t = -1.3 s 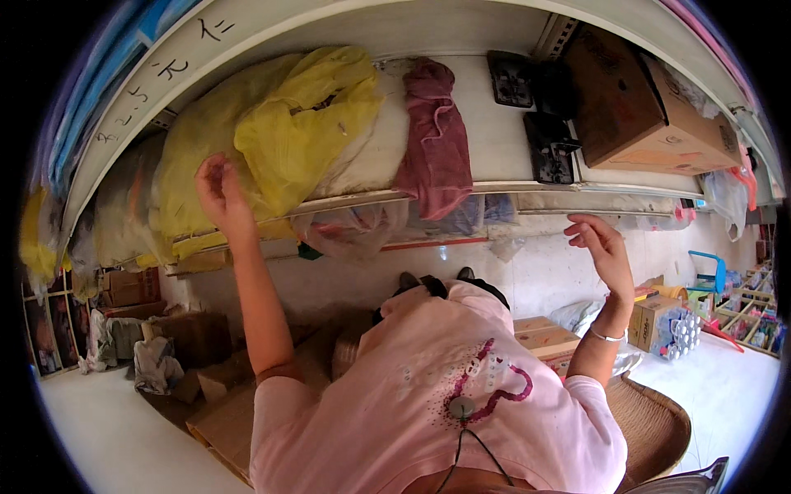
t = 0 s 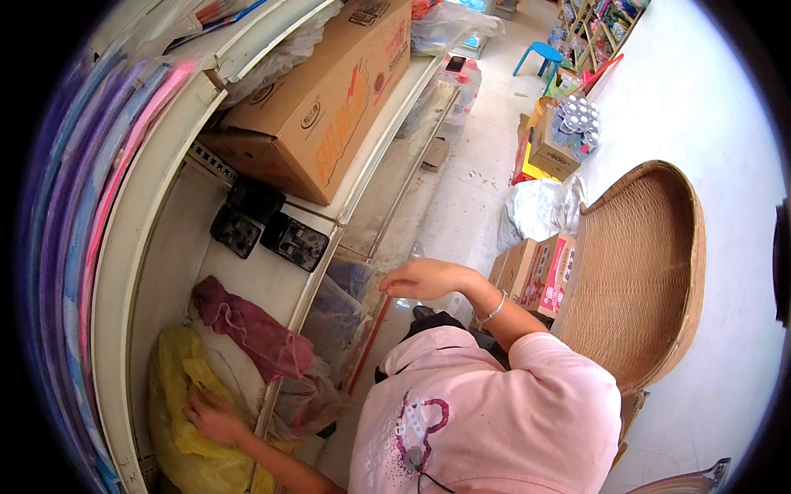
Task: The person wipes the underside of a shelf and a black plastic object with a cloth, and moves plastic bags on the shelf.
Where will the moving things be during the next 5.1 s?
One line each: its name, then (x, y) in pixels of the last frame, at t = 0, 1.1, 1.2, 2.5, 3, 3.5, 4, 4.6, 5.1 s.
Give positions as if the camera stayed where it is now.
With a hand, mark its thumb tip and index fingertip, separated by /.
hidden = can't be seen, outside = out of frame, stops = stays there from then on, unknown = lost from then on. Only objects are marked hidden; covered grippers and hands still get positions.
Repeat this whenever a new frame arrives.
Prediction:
yellow plastic bag: (198, 414) (194, 421) (194, 421) (227, 462) (208, 472) outside outside outside (370, 486)
maroon cloth: (253, 329) (253, 329) (253, 329) (253, 329) (253, 329) (253, 329) (253, 329) (253, 329) (225, 343)
left hand: (202, 393)/(189, 396) (258, 391)/(224, 403) (232, 388)/(193, 405) (237, 486)/(208, 489) (218, 426)/(199, 429) outside unknown
right hand: (391, 292)/(383, 290) (396, 299)/(388, 296) (397, 300)/(389, 297) (212, 339)/(214, 341) (288, 476)/(271, 472) (276, 389)/(260, 378) (258, 366)/(241, 356) (233, 316)/(212, 282) (179, 321)/(166, 312)

